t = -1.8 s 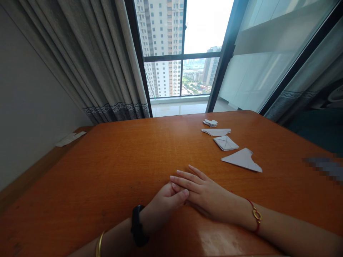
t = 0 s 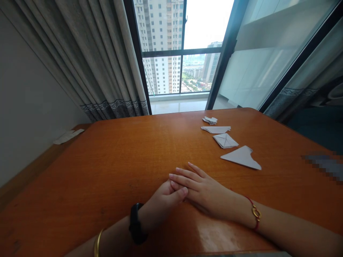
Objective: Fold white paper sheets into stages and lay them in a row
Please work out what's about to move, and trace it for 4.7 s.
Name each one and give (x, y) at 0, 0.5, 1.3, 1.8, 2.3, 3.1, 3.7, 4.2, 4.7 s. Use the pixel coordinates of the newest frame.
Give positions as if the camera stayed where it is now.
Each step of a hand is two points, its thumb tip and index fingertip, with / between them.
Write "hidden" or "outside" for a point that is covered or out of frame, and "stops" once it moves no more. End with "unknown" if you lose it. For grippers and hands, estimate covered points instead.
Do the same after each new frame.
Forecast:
left hand: (189, 189)/(192, 195) (189, 190)/(190, 197) (184, 185)/(187, 176) (184, 186)/(188, 179) stops
right hand: (186, 196)/(171, 189) (186, 197)/(171, 189) (189, 197)/(185, 197) (190, 196)/(189, 199) (192, 195)/(192, 199) (191, 193)/(188, 197) (192, 192)/(192, 196) stops

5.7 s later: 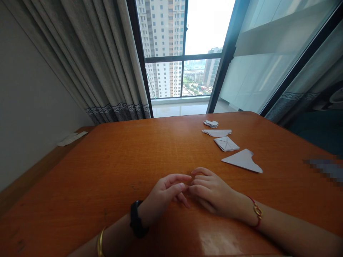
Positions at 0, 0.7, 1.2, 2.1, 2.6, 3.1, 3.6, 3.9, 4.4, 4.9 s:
large triangular folded white paper: (243, 161) (243, 161) (243, 161) (243, 161) (244, 165) (215, 145) (172, 157) (171, 155) (169, 164) (166, 164)
square folded white paper: (227, 144) (227, 144) (227, 144) (201, 162) (182, 171) (182, 171) (182, 171) (182, 171) (182, 172) hidden
long narrow folded white paper: (217, 133) (217, 133) (209, 133) (166, 152) (169, 151) (162, 148) (160, 150) (159, 150) (157, 151) (161, 152)
small folded white paper figure: (211, 124) (211, 124) (211, 124) (211, 124) (211, 124) (211, 124) (205, 127) (202, 127) (174, 157) (170, 158)
small folded white paper figure: (211, 123) (211, 123) (209, 124) (141, 166) (155, 171) (137, 167) (137, 167) (137, 167) hidden hidden
left hand: (187, 185)/(190, 181) (187, 185)/(190, 182) (180, 175)/(182, 175) (171, 164)/(173, 162) (166, 156)/(162, 151) (166, 155)/(163, 145) (172, 169)/(166, 145) (172, 167)/(173, 157) (160, 158)/(157, 144) (157, 156)/(159, 155)
right hand: (196, 193)/(192, 199) (193, 195)/(196, 200) (207, 126)/(210, 124) (200, 145)/(195, 134) (222, 154)/(228, 139) (216, 143)/(214, 130) unknown

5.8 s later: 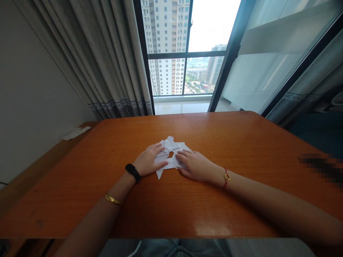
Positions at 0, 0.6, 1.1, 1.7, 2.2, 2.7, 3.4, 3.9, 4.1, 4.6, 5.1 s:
square folded white paper: hidden (192, 164) (187, 161) (199, 157) (176, 149) (167, 149) hidden hidden hidden hidden hidden
pile of folded white papers: (170, 155) (176, 157) (172, 155) (179, 153) (164, 151) (161, 154) (147, 133) (133, 129) (128, 131) stops
left hand: (167, 162)/(166, 149) (170, 164)/(170, 148) (175, 172)/(178, 166) (161, 151)/(164, 146) (138, 138)/(140, 134) (151, 151)/(145, 132) (151, 138)/(152, 132) (137, 127)/(136, 120) (155, 137)/(156, 129) (186, 192)/(176, 193) (192, 208)/(177, 203)
right hand: (179, 171)/(176, 160) (195, 164)/(186, 153) (188, 148)/(191, 142) (197, 147)/(196, 136) (178, 141)/(178, 130) (171, 137)/(175, 125) (200, 167)/(195, 153) (194, 178)/(187, 165) (193, 176)/(187, 165) (192, 191)/(186, 188) (190, 202)/(186, 198)

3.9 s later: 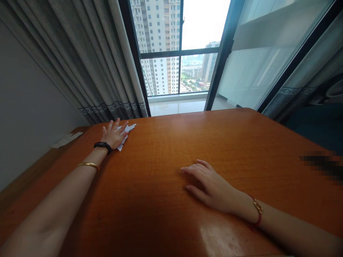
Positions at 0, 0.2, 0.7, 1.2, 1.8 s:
pile of folded white papers: (124, 135) (115, 139) stops
left hand: (128, 132)/(127, 124) (147, 143)/(147, 134) (181, 206)/(171, 207) (188, 226)/(172, 220) (187, 225)/(173, 224)
right hand: (190, 187)/(182, 173) (190, 185)/(182, 173) (188, 205)/(181, 202) (186, 219)/(181, 214) (187, 222)/(184, 219)

